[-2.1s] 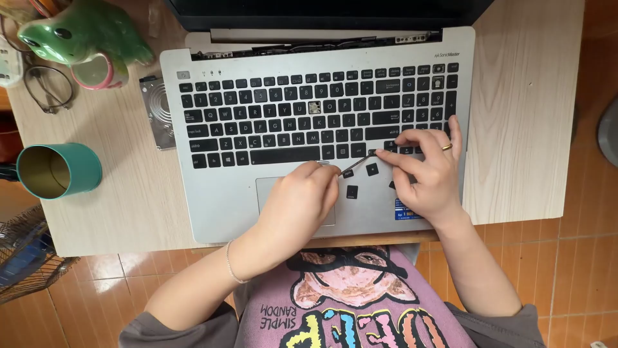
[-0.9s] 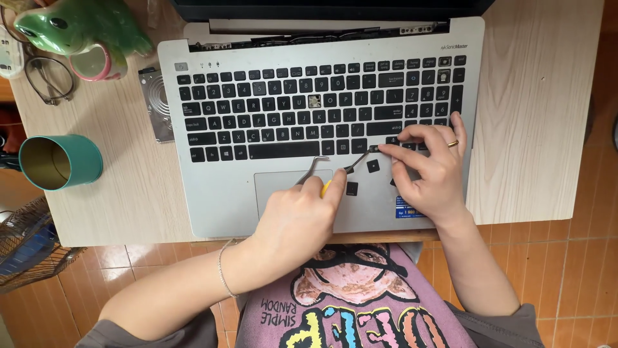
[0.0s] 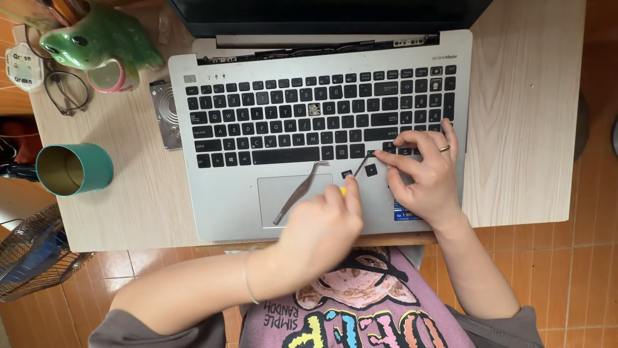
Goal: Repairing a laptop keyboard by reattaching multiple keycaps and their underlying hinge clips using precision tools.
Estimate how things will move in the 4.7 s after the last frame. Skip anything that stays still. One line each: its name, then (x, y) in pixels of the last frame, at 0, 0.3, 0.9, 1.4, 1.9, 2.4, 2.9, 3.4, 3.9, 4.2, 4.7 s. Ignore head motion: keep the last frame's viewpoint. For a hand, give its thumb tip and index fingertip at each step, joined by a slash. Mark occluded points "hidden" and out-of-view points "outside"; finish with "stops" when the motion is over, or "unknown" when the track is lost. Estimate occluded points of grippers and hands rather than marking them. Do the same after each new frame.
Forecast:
yellow and blue screwdriver: (354, 175) (342, 176) (350, 173) (349, 176) (362, 169) (352, 173) (352, 174) (354, 180) (351, 180) (335, 177) (299, 181)
left hand: (338, 214)/(346, 177) (318, 208)/(338, 171) (329, 203)/(339, 173) (325, 203)/(339, 179) (352, 198)/(351, 181) (334, 199)/(342, 174) (339, 194)/(344, 174) (332, 214)/(349, 177) (338, 199)/(348, 176) (322, 197)/(330, 175) (288, 200)/(295, 177)
right hand: (391, 167)/(379, 156) (391, 166)/(381, 156) (391, 169)/(381, 158) (389, 170)/(380, 160) (387, 166)/(380, 156) (386, 167)/(379, 157) (391, 161)/(383, 152) (384, 163)/(381, 153) (383, 156)/(384, 152) (383, 154)/(383, 149) (391, 145)/(388, 146)

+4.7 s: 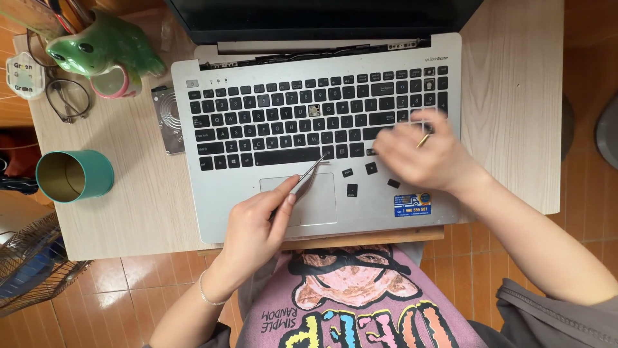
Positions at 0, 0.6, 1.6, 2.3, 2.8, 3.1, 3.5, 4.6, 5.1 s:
yellow and blue screwdriver: (301, 180) (345, 170) hidden (342, 147) (343, 162) (341, 168) (338, 175) (356, 170) (360, 174)
left hand: (291, 198)/(297, 176) (318, 198)/(339, 168) (348, 152)/(348, 146) (329, 151)/(336, 147) (323, 180)/(337, 160) (328, 186)/(330, 169) (328, 191)/(331, 175) (344, 204)/(346, 170) (347, 218)/(351, 175)
right hand: (389, 144)/(386, 145) (382, 159)/(384, 154) (382, 162)/(381, 156) (381, 154)/(385, 148) (385, 152)/(382, 148) (385, 150)/(382, 147) (382, 154)/(379, 155) (381, 158)/(379, 149) (382, 159)/(380, 152)

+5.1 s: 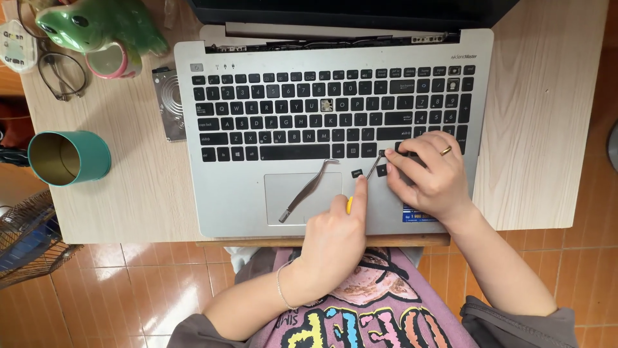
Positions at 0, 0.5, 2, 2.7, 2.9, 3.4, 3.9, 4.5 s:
yellow and blue screwdriver: (367, 177) (367, 178) (354, 174) (351, 171) (330, 169) (289, 133) (277, 145) (277, 145)
small black arrow keycap: (382, 153) (382, 153) (382, 153) (385, 153) (407, 145) (418, 177) (397, 193) (395, 196)
left hand: (350, 221)/(357, 177) (355, 222)/(362, 179) (345, 191)/(355, 168) (335, 199)/(347, 171) (313, 199)/(323, 168) (275, 164)/(283, 135) (323, 165)/(338, 144) (354, 170)/(367, 154)
right hand: (392, 162)/(390, 155) (390, 161)/(388, 154) (391, 159)/(390, 150) (390, 156)/(392, 150) (412, 146)/(411, 141) (427, 177)/(423, 169) (403, 199)/(406, 188) (401, 204)/(402, 191)

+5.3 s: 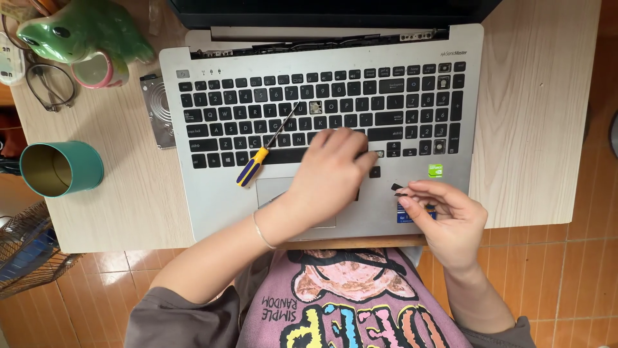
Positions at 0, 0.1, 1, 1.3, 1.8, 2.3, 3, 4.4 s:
yellow and blue screwdriver: (267, 145) (267, 145) (307, 149) (375, 127) (348, 163) (347, 161) (362, 160) (261, 151)
small black arrow keycap: (401, 195) (401, 196) (364, 194) stops
small black rectangular keycap: (397, 187) (397, 187) hidden hidden hidden hidden hidden (383, 243)
left hand: (360, 169)/(367, 154) (365, 156)/(367, 149) (309, 153)/(318, 150) (348, 149)/(365, 126) (322, 194)/(343, 160) (325, 189)/(346, 156) (346, 175)/(331, 163) (380, 251)/(382, 242)
right hand: (406, 201)/(413, 184) (406, 202)/(413, 184) (382, 179)/(380, 168) (386, 171)/(376, 155) (388, 164)/(382, 150) (384, 163)/(379, 151) (387, 160)/(378, 147) (385, 246)/(392, 243)

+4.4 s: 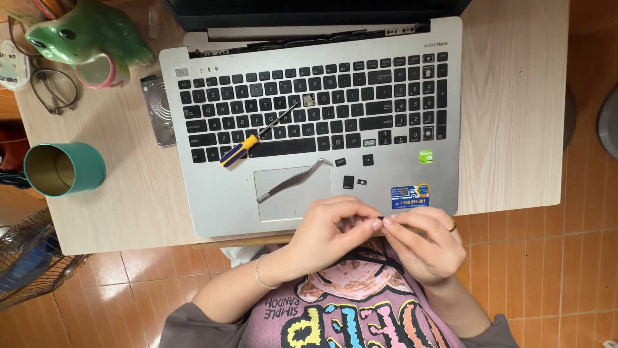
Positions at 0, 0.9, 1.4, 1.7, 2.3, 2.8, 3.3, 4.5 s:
small black arrow keycap: (361, 182) (361, 182) hidden hidden hidden (409, 245) hidden hidden
small black rectangular keycap: (380, 218) (414, 220) (426, 219) (436, 210) (438, 228) (426, 235) (422, 234) (416, 220)
left hand: (378, 227)/(379, 219) (362, 203)/(358, 196) (352, 199)/(357, 181) (370, 226)/(364, 192) (354, 231)/(363, 215) (401, 254)/(402, 248) (411, 237)/(411, 232) (406, 229)/(400, 220)
right hand: (382, 225)/(389, 219) (424, 226)/(404, 205) (434, 227)/(423, 214) (443, 219)/(434, 207) (446, 237)/(437, 220) (431, 247)/(427, 229) (423, 242)/(420, 224) (420, 227)/(414, 211)

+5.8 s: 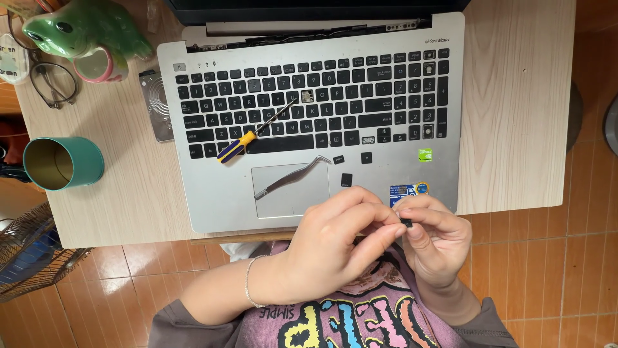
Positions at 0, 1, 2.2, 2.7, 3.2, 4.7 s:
left hand: (396, 233)/(389, 224) (398, 230)/(384, 219) (395, 229)/(391, 215) (391, 233)/(391, 225) (387, 229)/(379, 230) (381, 245)/(383, 232)
right hand: (410, 228)/(406, 213) (409, 227)/(402, 215) (412, 221)/(409, 218) (406, 229)/(408, 229) (398, 225)/(400, 229) (405, 227)/(399, 251)

